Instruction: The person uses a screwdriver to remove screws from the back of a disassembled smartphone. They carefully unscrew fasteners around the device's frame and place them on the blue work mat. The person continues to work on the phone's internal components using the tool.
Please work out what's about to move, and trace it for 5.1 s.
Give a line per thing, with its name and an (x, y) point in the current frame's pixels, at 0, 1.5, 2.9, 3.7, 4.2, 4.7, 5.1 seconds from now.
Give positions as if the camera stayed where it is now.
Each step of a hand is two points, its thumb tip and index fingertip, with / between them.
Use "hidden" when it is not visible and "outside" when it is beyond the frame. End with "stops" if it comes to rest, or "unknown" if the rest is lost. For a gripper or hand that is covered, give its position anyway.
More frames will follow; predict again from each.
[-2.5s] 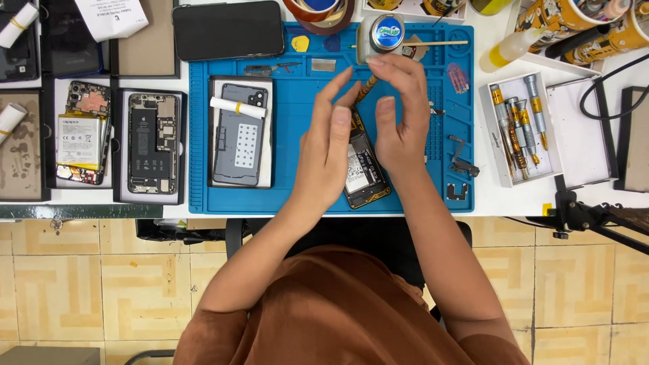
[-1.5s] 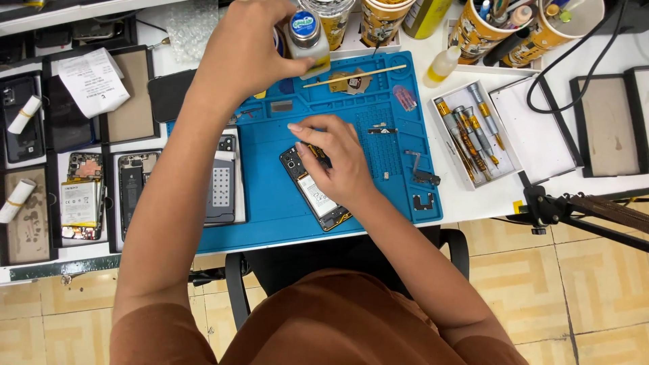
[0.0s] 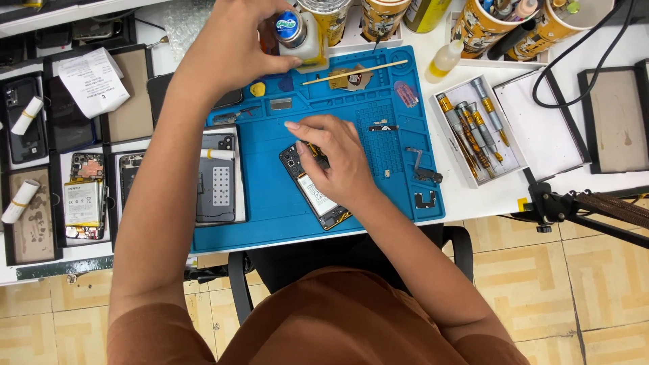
orange-patterned precision screwdriver: (314, 149) (279, 132) (330, 107) (336, 113) stops
clear bottle with blue cap: (301, 42) (314, 74) stops
left hand: (297, 64)/(291, 18) (256, 150)/(258, 103) (303, 129)/(305, 122) (300, 142)/(303, 129) (294, 130)/(302, 128) (302, 139)/(301, 134) (298, 141)/(304, 127)
right hand: (299, 147)/(291, 125) (297, 136)/(287, 119) (321, 114)/(353, 78) (327, 118)/(359, 88) stops

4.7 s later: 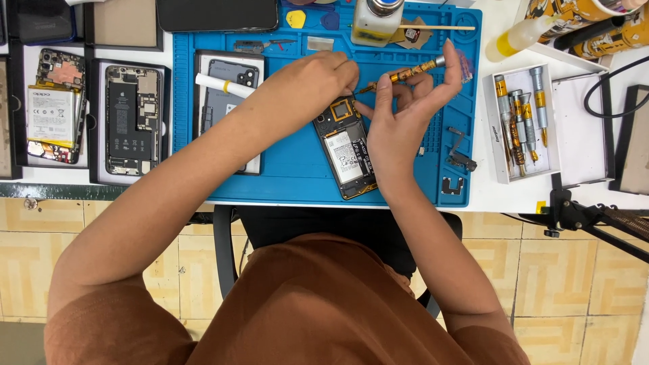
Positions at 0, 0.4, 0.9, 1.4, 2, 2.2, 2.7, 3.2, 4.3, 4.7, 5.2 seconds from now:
orange-patterned precision screwdriver: (404, 74) (405, 74) (401, 74) (345, 75) (317, 94) (318, 93) (319, 95) (323, 96) (323, 95) (322, 94) (362, 74)
left hand: (341, 97)/(344, 90) (334, 98)/(347, 83) (331, 93)/(343, 80) (212, 125)/(218, 122) (269, 325)/(264, 329) (255, 354)/(310, 352) (280, 130)/(267, 94) (337, 87)/(324, 53) (279, 125)/(290, 67) (246, 138)/(296, 128) (309, 102)/(312, 88)
right hand: (386, 78)/(444, 51) (387, 79)/(442, 50) (382, 78)/(438, 50) (330, 88)/(361, 49) (307, 97)/(315, 78) (311, 96)/(318, 76) (315, 99)/(313, 78) (342, 117)/(323, 72) (343, 125)/(315, 86) (330, 112)/(320, 76) (351, 80)/(389, 45)

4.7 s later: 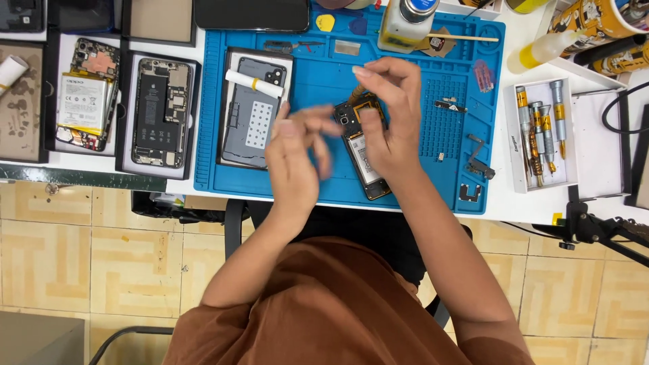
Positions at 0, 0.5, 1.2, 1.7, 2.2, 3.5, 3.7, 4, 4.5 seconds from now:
orange-patterned precision screwdriver: (358, 91) (394, 75) (372, 84) (363, 94) (358, 95) hidden hidden hidden (361, 89)
left hand: (285, 128)/(328, 123) (336, 102)/(339, 88) (247, 114)/(250, 97) (295, 109)/(303, 91) (371, 101)/(351, 100) (359, 102)/(345, 106) (365, 112)/(371, 99) (363, 123)/(380, 68) (307, 110)/(315, 80)
right hand: (364, 109)/(357, 74) (381, 81)/(424, 48) (359, 95)/(388, 60) (350, 103)/(364, 75) (381, 123)/(362, 78) (363, 139)/(343, 100) (369, 130)/(352, 96) (364, 114)/(355, 89) (351, 104)/(371, 68)

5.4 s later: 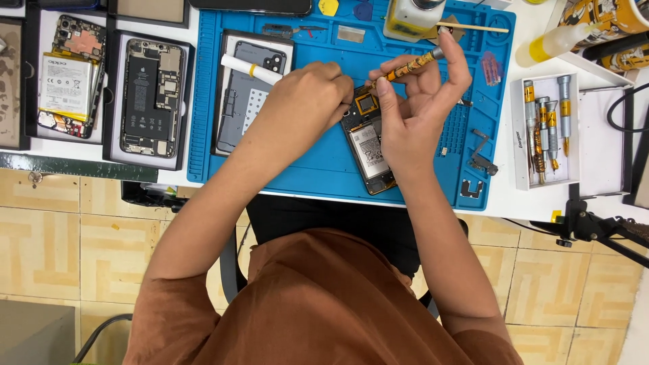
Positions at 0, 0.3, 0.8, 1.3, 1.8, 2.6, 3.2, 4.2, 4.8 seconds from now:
orange-patterned precision screwdriver: (408, 68) (409, 65) (402, 66) (376, 72) (353, 81) (352, 83) (353, 92) (360, 75) (394, 67)
left hand: (344, 104)/(337, 102) (337, 99)/(343, 93) (334, 96)/(342, 98) (275, 89)/(275, 94) (240, 98)/(235, 100) (352, 93)/(355, 81) (371, 108)/(374, 52) (322, 103)/(321, 94) (334, 100)/(334, 96)
right hand: (382, 76)/(439, 39) (385, 73)/(443, 35) (379, 73)/(433, 35) (357, 83)/(397, 45) (340, 91)/(362, 65) (369, 120)/(352, 71) (372, 122)/(352, 76) (347, 94)/(373, 49) (370, 79)/(425, 39)

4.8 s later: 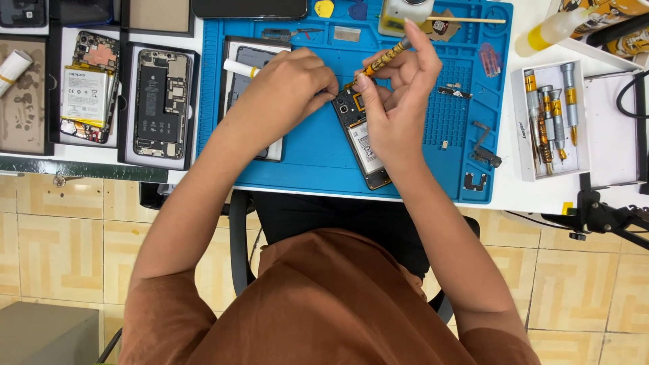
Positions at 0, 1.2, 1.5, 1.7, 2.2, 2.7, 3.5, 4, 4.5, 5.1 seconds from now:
orange-patterned precision screwdriver: (381, 61) (398, 53) (445, 69) (465, 149) (458, 162) (434, 162) (416, 181) (424, 196) (419, 220) (423, 247)
left hand: (329, 98)/(328, 95) (286, 76)/(284, 84) (247, 104)/(239, 112) (230, 104)/(229, 116) (389, 190)/(379, 157) (379, 189)/(373, 156) (378, 198)/(371, 166) (378, 208)/(369, 176) (404, 241)/(406, 186) (404, 298)/(387, 207)
right hand: (359, 75)/(407, 31) (379, 63)/(432, 34) (425, 81)/(497, 55) (440, 146)/(506, 130) (433, 160)/(489, 148) (408, 164)/(449, 152) (404, 176)/(436, 166) (411, 195)/(434, 180) (428, 212)/(428, 187) (456, 274)/(427, 209)

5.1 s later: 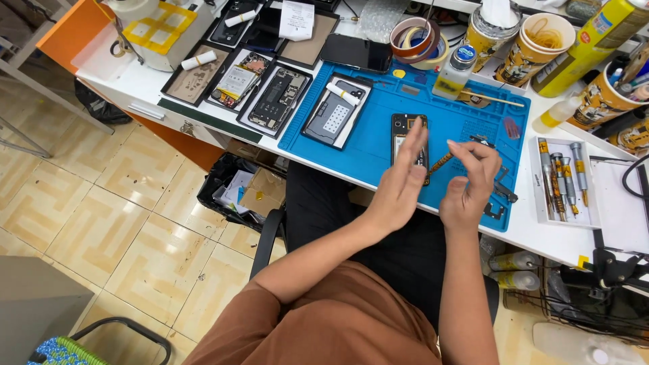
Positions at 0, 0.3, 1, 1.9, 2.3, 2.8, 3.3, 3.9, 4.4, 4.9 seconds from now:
orange-patterned precision screwdriver: (442, 161) (443, 156) (442, 151) (472, 143) (486, 146) (464, 152) (447, 162) stops
left hand: (424, 172)/(423, 127) (420, 174)/(418, 132) (426, 169)/(417, 127) (430, 164)/(432, 160) (438, 170)/(432, 165) (346, 115)/(348, 109) (406, 164)/(405, 148) (445, 171)/(446, 128) (430, 176)/(427, 127) (410, 180)/(421, 151)
right hand: (464, 176)/(449, 137) (466, 178)/(448, 137) (462, 167)/(448, 131) (455, 150)/(488, 124) (469, 150)/(513, 128) (449, 159)/(479, 132) (434, 163)/(454, 141) (451, 164)/(464, 138) (464, 177)/(450, 141) (467, 179)/(454, 141)

